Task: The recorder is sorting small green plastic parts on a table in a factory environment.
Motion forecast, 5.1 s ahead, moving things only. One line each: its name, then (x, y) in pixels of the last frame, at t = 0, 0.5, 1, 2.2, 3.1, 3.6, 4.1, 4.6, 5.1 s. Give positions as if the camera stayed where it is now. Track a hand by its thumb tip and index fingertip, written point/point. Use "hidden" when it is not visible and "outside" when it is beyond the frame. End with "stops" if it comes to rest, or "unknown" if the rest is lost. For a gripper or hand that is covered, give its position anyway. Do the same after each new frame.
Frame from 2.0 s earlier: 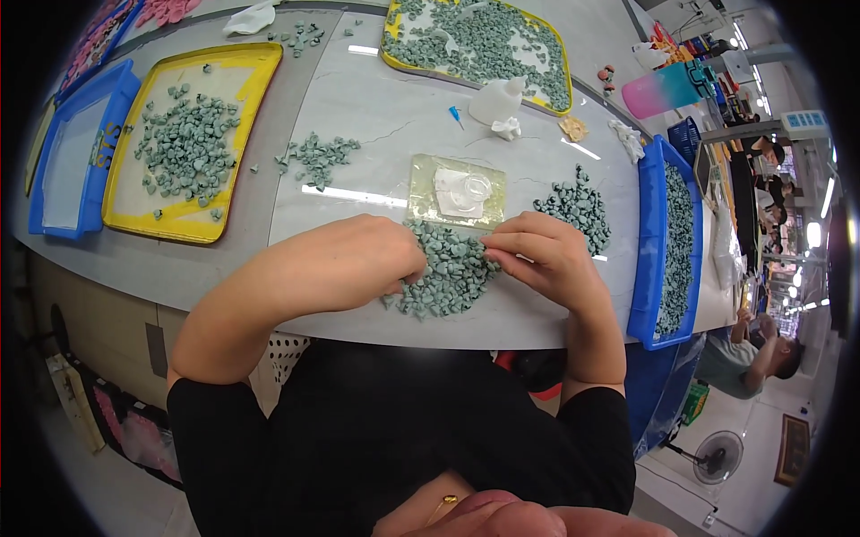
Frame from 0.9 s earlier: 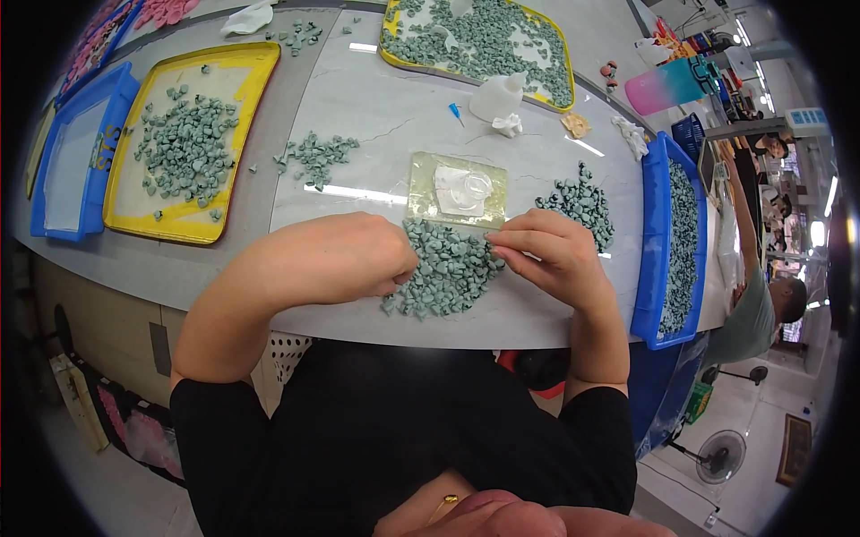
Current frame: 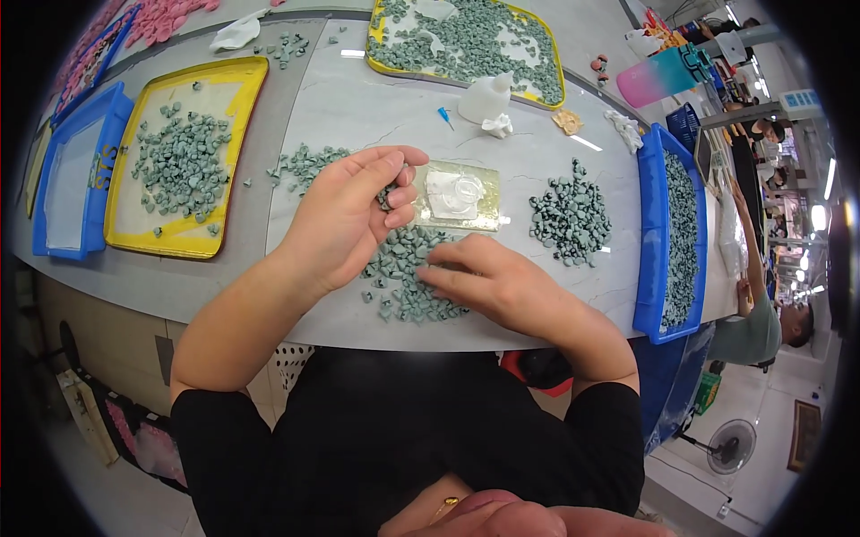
handful of small green plastic parts: (384, 199) (386, 195) (407, 208) (422, 227) (403, 219) (391, 215) hidden hidden hidden
small green plastic part: hidden hidden hidden (476, 222) (479, 189) (478, 197) (454, 218) (439, 227) (428, 242)
left hand: (398, 159)/(420, 162) (395, 145)/(417, 151) (426, 160)/(442, 156) (464, 224)/(478, 221) (418, 187)/(426, 214) (432, 200)/(441, 204) (434, 198)/(420, 234) (427, 202)/(402, 250) (415, 223)/(409, 259)
right hand: (452, 296)/(425, 273) (488, 269)/(459, 254) (559, 207)/(548, 189) (493, 239)/(488, 221) (488, 200)/(483, 191) (488, 203)/(483, 205) (466, 236)/(465, 215) (450, 252)/(447, 230) (430, 250)/(432, 244)

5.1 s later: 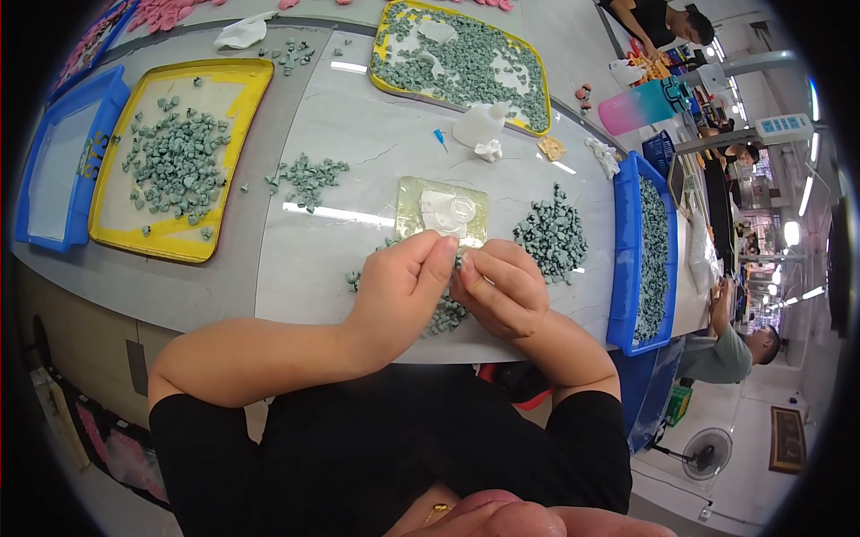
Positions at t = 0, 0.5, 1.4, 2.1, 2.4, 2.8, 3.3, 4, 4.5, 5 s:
small green plastic part: hidden hidden hidden (468, 246) (469, 239) (467, 209) (461, 221) (445, 244) (439, 249) hidden
left hand: (450, 245)/(438, 276) (452, 243)/(433, 272) (442, 225)/(444, 241) (464, 250)/(469, 259) (457, 245)/(465, 248) (436, 224)/(443, 217) (427, 209)/(418, 245) (439, 216)/(431, 257) (432, 223)/(423, 255) (442, 241)/(425, 276)
right hand: (457, 268)/(464, 263) (460, 262)/(466, 247) (523, 232)/(522, 220) (474, 261)/(481, 243) (483, 247)/(480, 232) (485, 236)/(477, 211) (469, 235)/(470, 225) (453, 258)/(458, 247) (439, 258)/(444, 253) (523, 214)/(521, 202)

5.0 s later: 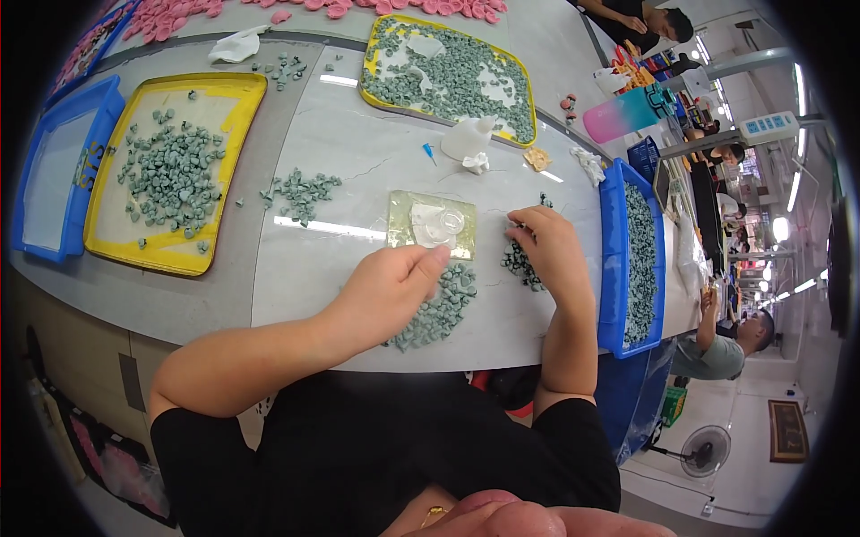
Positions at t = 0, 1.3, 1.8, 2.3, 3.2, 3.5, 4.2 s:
small green plastic part: hidden (451, 243) (450, 225) (450, 235) (434, 261) (431, 266) hidden
left hand: (445, 255)/(429, 288) (444, 250)/(447, 249) (411, 221)/(417, 225) (421, 227)/(421, 261) (427, 242)/(421, 276) (420, 252)/(412, 278) (418, 255)/(425, 274)
right hand: (517, 227)/(515, 216) (463, 259)/(459, 245) (467, 246)/(457, 226) (455, 251)/(457, 236) (438, 274)/(442, 267) (430, 273)/(436, 275) (515, 238)/(509, 231)

